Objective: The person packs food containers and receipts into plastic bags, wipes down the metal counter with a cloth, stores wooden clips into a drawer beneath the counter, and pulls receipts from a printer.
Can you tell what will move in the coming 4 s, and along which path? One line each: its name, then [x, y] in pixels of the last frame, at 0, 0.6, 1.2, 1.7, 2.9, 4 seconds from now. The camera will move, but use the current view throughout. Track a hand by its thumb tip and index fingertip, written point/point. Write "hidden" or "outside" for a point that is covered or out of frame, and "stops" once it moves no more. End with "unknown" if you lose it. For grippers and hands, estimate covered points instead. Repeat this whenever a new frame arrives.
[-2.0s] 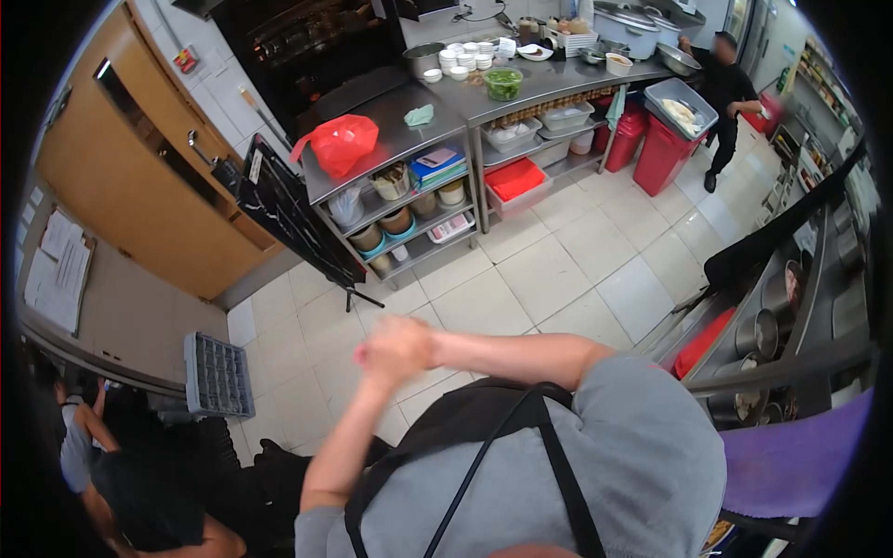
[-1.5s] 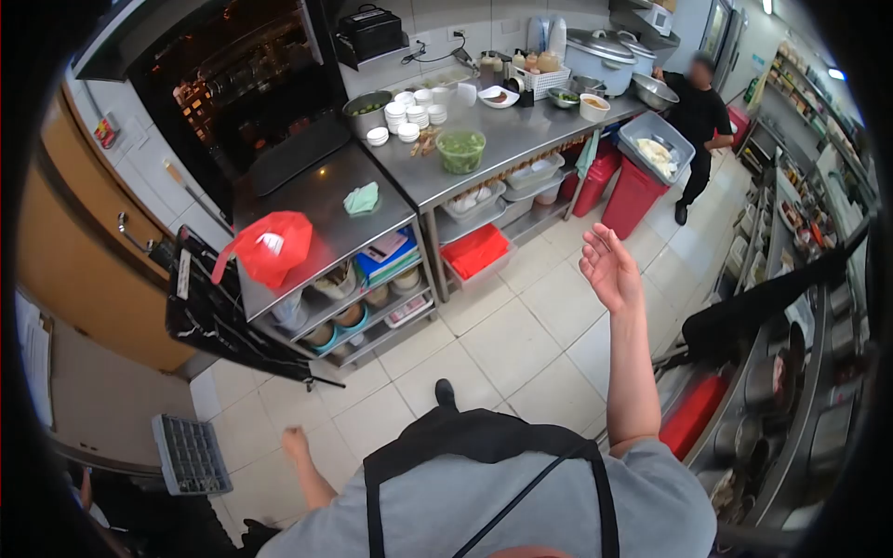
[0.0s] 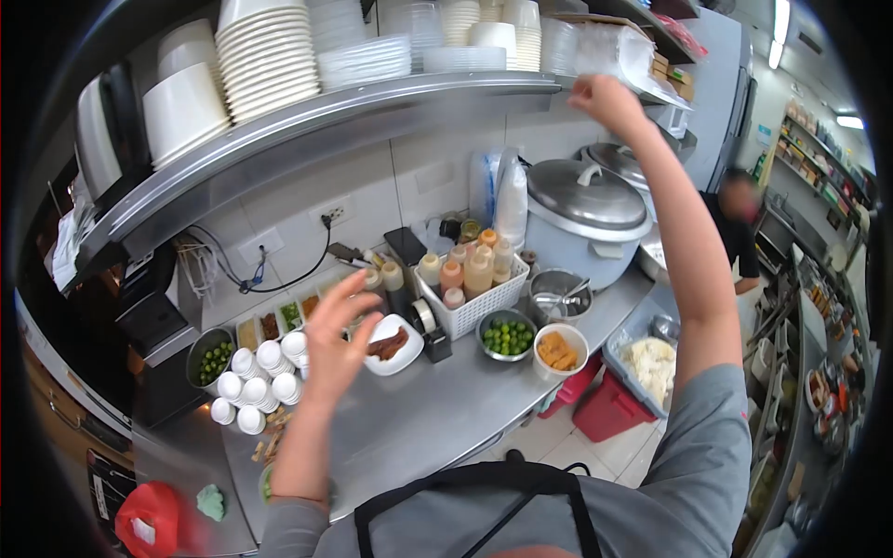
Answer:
left hand: [372, 318]/[375, 305] [468, 113]/[473, 105] [506, 101]/[480, 52] [506, 97]/[482, 51] [362, 188]/[383, 196] [263, 510]/[262, 504]
right hand: [573, 102]/[577, 95] [503, 37]/[496, 35] [477, 47]/[470, 37] [476, 40]/[469, 31] [460, 129]/[450, 123] [287, 463]/[283, 459]

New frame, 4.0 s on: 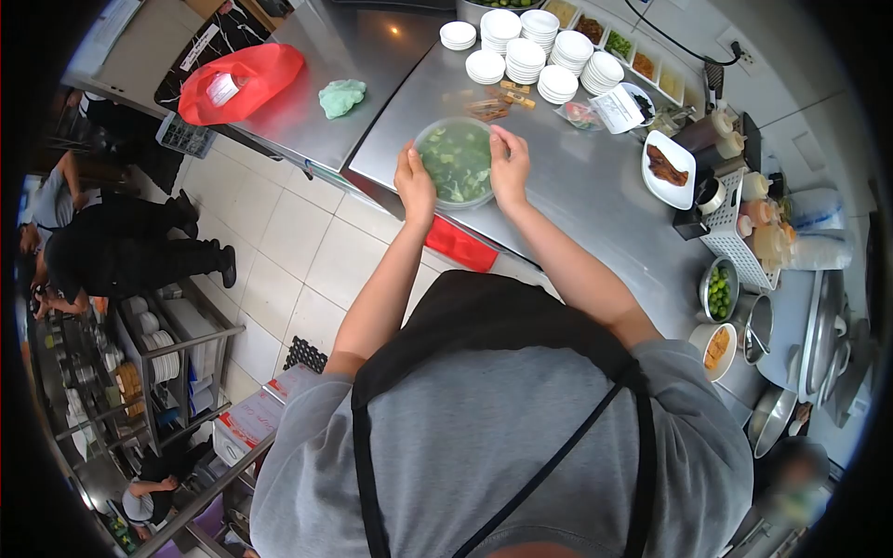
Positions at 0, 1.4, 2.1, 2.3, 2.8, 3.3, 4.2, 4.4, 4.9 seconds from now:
strip of clear tape: hidden hidden hidden hidden hidden [603, 175] [458, 170] [457, 169] [480, 165]
left hand: [411, 150]/[413, 143] [427, 124]/[431, 130] [666, 219]/[667, 213] [702, 234]/[699, 238] [697, 237]/[690, 230] [557, 97]/[555, 93] [429, 139]/[432, 141] [424, 133]/[428, 136] [423, 129]/[434, 140]
right hand: [494, 137]/[494, 129] [481, 128]/[475, 117] [710, 224]/[713, 224] [705, 217]/[699, 218] [678, 340]/[674, 338] [613, 257]/[608, 263] [491, 198]/[504, 191] [499, 197]/[513, 188] [763, 172]/[767, 176]

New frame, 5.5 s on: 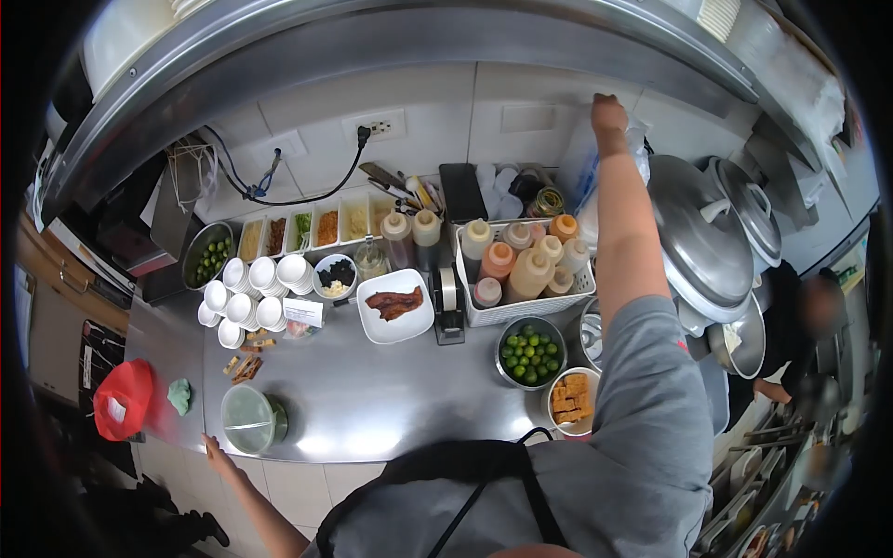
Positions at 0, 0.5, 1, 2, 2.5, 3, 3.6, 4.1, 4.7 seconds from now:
clear plastic bag: [593, 151] [568, 140] [173, 359] [187, 460] [184, 497] [179, 503] [213, 533] [213, 510] [217, 524]
left hand: [204, 434]/[210, 437] [205, 415]/[207, 409] [310, 447]/[258, 402] [172, 475]/[174, 470] [181, 530]/[184, 534] [188, 508]/[180, 502] [197, 542]/[184, 534] [210, 532]/[204, 523] [205, 550]/[197, 538]
right hand: [598, 99]/[598, 99] [553, 74]/[555, 61] [180, 348]/[172, 339] [194, 437]/[190, 437] [180, 450]/[171, 444] [161, 489]/[153, 487] [232, 526]/[229, 527] [209, 492]/[193, 480] [258, 400]/[250, 383]

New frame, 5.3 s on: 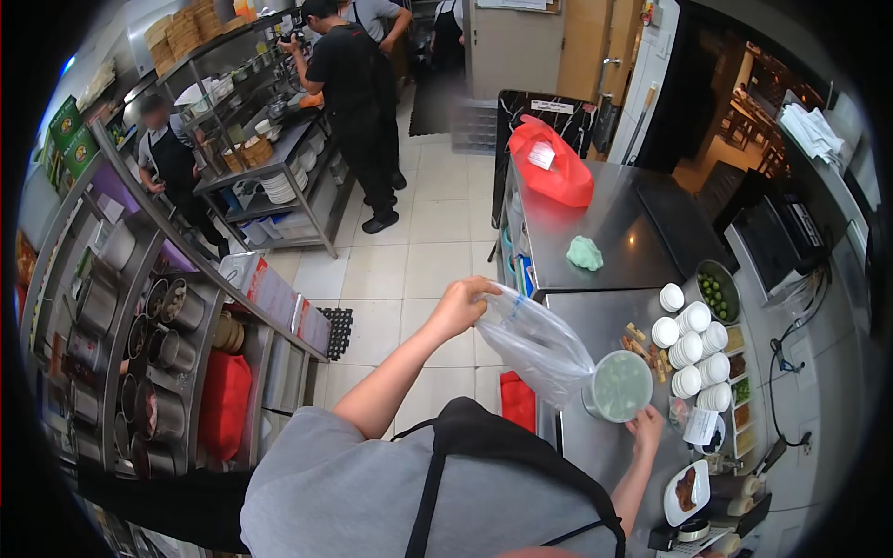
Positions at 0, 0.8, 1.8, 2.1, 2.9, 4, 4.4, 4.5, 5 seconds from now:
clear round tub of green soup: [617, 386] [639, 442] [630, 471] [630, 471] [642, 469] [611, 394] stops
translucent round plastic lid: [622, 384] [646, 440] [649, 461] [649, 461] [647, 469] [616, 392] stops
clear plastic bag: [536, 345] [594, 379] [594, 403] [600, 394] [616, 389] [589, 381] [612, 392] [623, 388] [642, 397]
left hand: [478, 307]/[496, 296] [570, 340]/[592, 327] [576, 370]/[582, 365] [576, 362]/[589, 347] [586, 383]/[603, 355] [581, 377]/[591, 347] [625, 361]/[633, 357] [628, 361]/[637, 361] [625, 354]/[622, 349]
right hand: [639, 409]/[635, 404] [644, 473]/[668, 455] [607, 420]/[617, 375] [663, 426]/[680, 406] [642, 498]/[659, 491] [631, 418]/[644, 399] [633, 368]/[639, 362] [647, 376]/[652, 369] [678, 414]/[685, 417]

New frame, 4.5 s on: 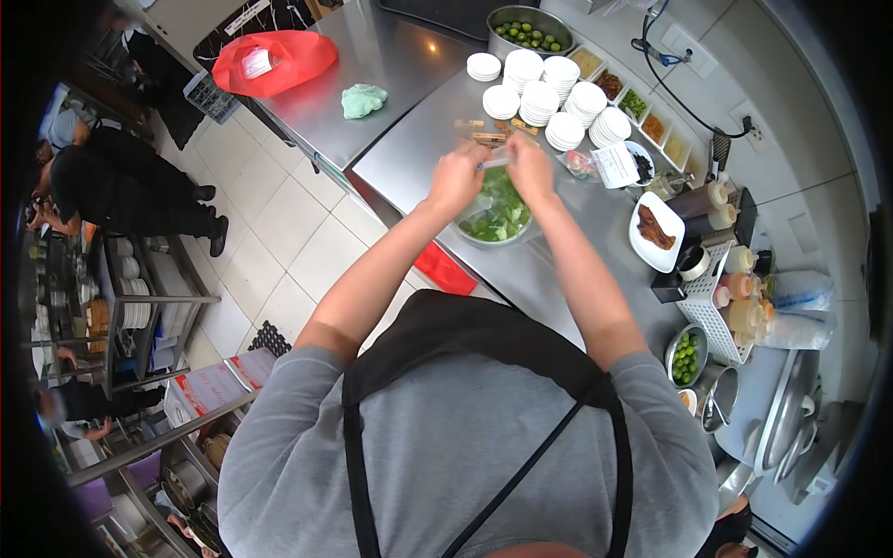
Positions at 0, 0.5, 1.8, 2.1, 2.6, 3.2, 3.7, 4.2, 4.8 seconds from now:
clear plastic bag: [491, 193] [509, 196] [493, 200] [488, 211] [486, 220] [488, 197] [490, 212] [497, 212] [499, 220]
left hand: [470, 166]/[478, 158] [446, 170]/[435, 168] [525, 181]/[528, 177] [515, 222]/[496, 158] [512, 203]/[514, 178] [531, 179]/[530, 171] [521, 206]/[514, 173] [526, 192]/[524, 187] [509, 214]/[516, 204]
right hand: [509, 160]/[509, 150] [573, 180]/[583, 179] [497, 212]/[502, 185] [493, 179]/[501, 157] [487, 198]/[506, 193] [502, 189]/[512, 161] [484, 186]/[491, 176] [525, 199]/[514, 170] [528, 211]/[519, 214]

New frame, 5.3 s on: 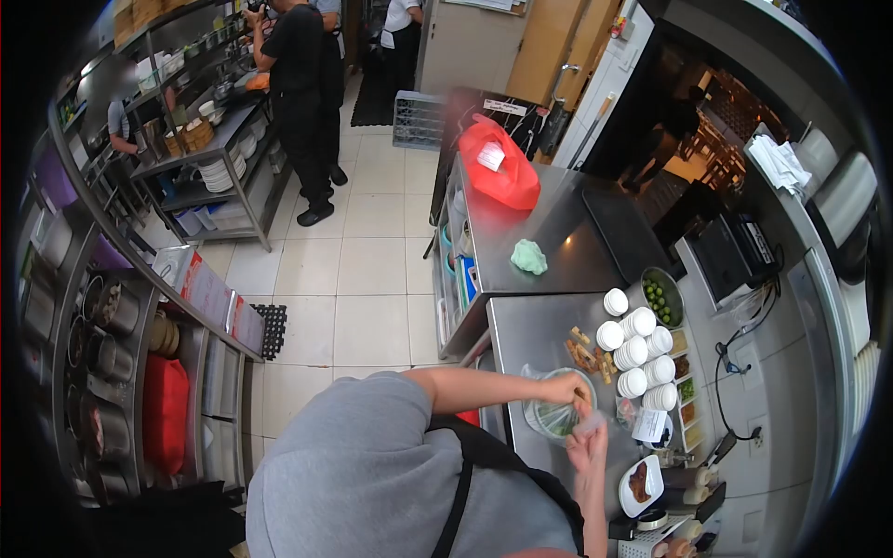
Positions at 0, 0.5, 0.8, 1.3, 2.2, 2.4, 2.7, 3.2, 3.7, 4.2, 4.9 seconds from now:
left hand: [580, 409]/[587, 407] [594, 417]/[580, 414] [578, 426]/[570, 411] [580, 425]/[576, 413] [567, 423]/[575, 414] [563, 422]/[567, 414] [575, 411]/[578, 406] [586, 392]/[584, 390] [582, 383]/[586, 378] [585, 387]/[591, 380] [588, 386]/[593, 381]
right hand: [597, 417]/[582, 411] [591, 421]/[595, 423] [591, 432]/[592, 440] [569, 436]/[554, 447] [567, 406]/[562, 398] [575, 397]/[574, 396] [586, 394]/[585, 395] [591, 394]/[592, 393] stops

